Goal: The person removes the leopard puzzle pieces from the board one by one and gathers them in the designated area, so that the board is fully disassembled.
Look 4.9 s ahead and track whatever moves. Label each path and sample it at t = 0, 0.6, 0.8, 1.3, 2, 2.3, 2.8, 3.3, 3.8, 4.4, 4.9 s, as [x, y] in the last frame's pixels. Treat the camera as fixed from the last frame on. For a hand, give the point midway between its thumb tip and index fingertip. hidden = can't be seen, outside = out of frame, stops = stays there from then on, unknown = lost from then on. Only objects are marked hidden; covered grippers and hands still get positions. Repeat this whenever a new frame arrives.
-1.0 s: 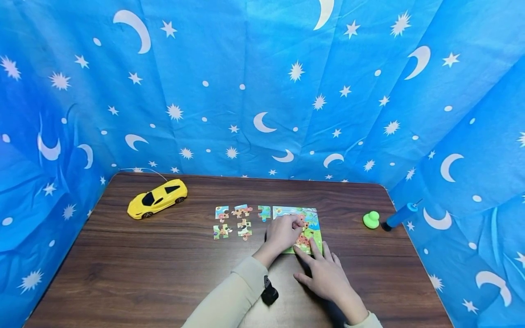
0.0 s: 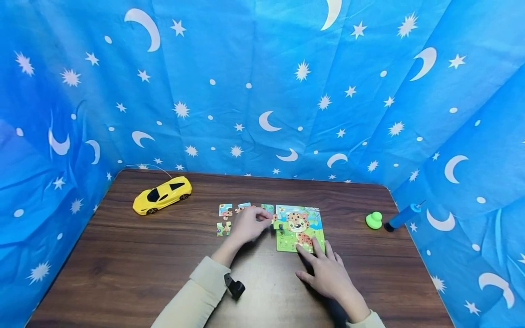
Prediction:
green and blue edge puzzle piece: [280, 225] [266, 228] stops
green grass corner puzzle piece: [285, 243] [285, 243] [285, 243] [285, 243] [285, 243] [285, 243] [288, 243] [288, 239] [264, 240] [221, 249] [221, 249]
left hand: [276, 219] [263, 225] [263, 225] [266, 223] [287, 241] [287, 240] [288, 239] [288, 232] [264, 232] [222, 242] [221, 242]

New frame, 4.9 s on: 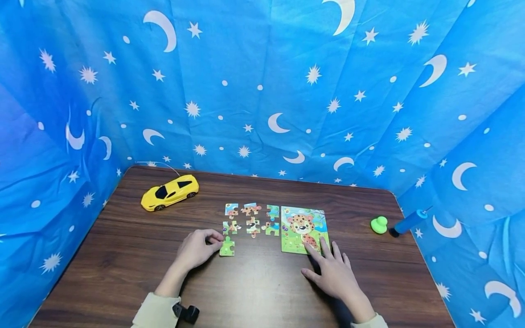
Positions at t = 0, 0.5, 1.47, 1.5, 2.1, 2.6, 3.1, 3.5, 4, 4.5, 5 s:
leopard body puzzle piece: [304, 243] [304, 243] [304, 243] [304, 243] [304, 243] [308, 244] [308, 242] [291, 242] [261, 244] [255, 248] [254, 248]
left hand: [227, 241] [237, 233] [302, 240] [303, 240] [306, 242] [305, 241] [303, 236] [287, 236] [258, 238] [251, 242] [251, 240]
right hand: [307, 256] [312, 253] [319, 253] stops

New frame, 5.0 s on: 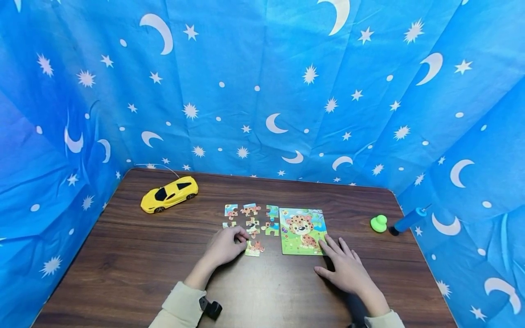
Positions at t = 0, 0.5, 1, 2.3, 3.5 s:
green corner puzzle piece with leopard tail: [319, 245] [319, 245] [319, 245] [322, 245] [273, 244]
left hand: [251, 241] [266, 238] [299, 240] [321, 238] [274, 237]

